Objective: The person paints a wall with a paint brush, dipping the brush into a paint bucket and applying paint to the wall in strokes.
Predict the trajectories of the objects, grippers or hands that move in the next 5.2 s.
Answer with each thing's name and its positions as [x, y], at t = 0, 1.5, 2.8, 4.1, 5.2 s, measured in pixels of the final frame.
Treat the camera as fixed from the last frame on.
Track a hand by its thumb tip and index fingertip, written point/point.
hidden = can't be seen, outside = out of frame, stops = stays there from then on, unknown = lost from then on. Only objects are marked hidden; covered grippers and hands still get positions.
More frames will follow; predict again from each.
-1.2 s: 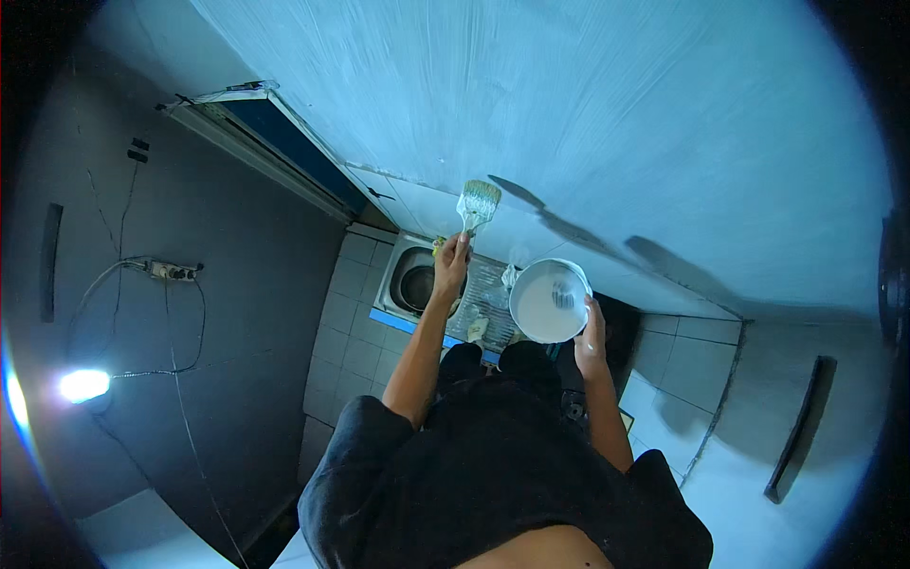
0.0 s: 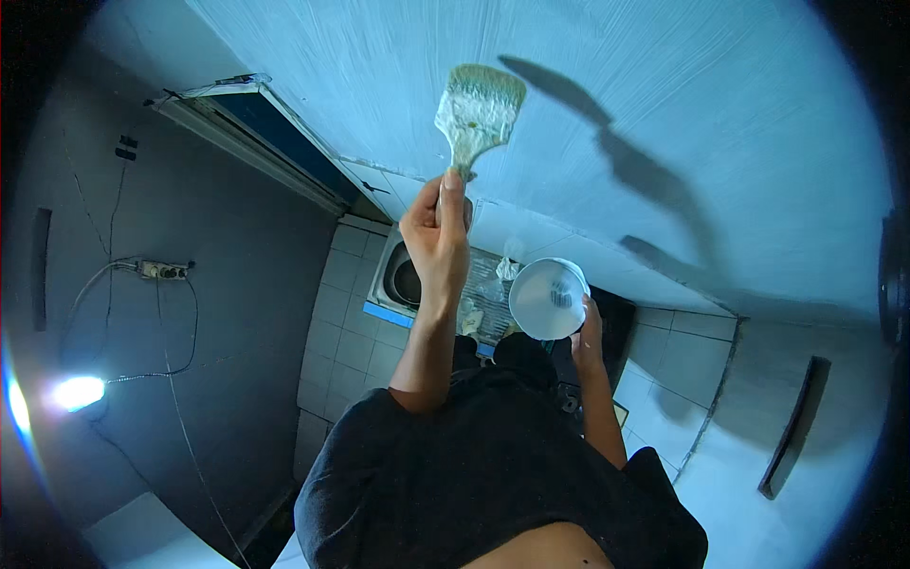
wide paint brush: [475, 122] [494, 128] [482, 96] hidden [464, 42]
small white paint bucket: [549, 299] [555, 302] [558, 291] stops
left hand: [454, 176]/[474, 184] [470, 166]/[486, 185] [446, 125]/[463, 157] outside [413, 85]/[429, 116]
right hand: [588, 297]/[577, 296] [588, 306]/[581, 298] [595, 294]/[586, 287] [592, 298]/[590, 282] [595, 295]/[590, 277]

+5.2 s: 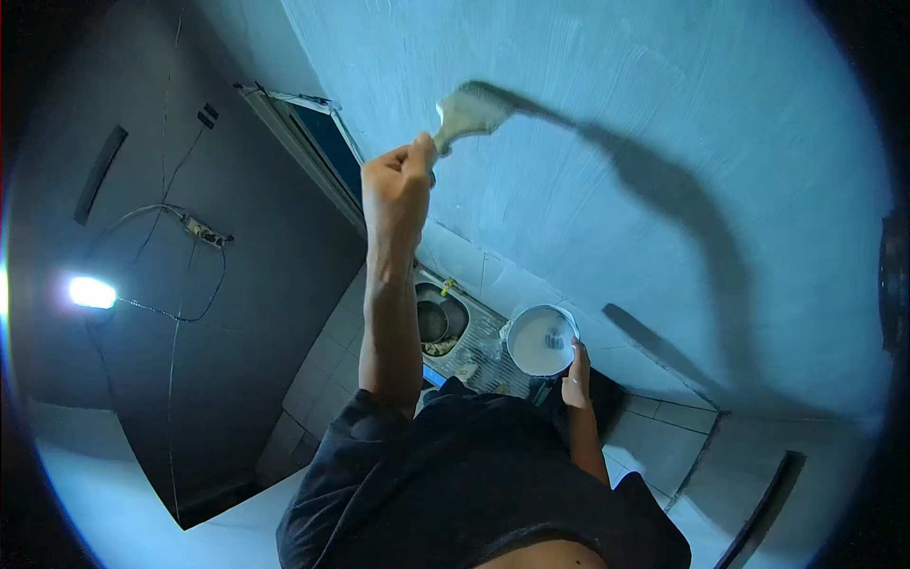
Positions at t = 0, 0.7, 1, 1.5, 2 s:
wide paint brush: [468, 115] [472, 256] [476, 233] [493, 114] [485, 262]
small white paint bucket: [542, 340] [555, 347] [554, 346] [550, 343] [563, 350]
left hand: [427, 138]/[438, 162] [456, 264]/[454, 279] [462, 238]/[460, 253] [462, 161]/[480, 177] [473, 273]/[472, 286]
right hand: [570, 354]/[570, 338] [585, 354]/[579, 347] [586, 350]/[576, 346] [567, 364]/[577, 342] [591, 357]/[588, 348]

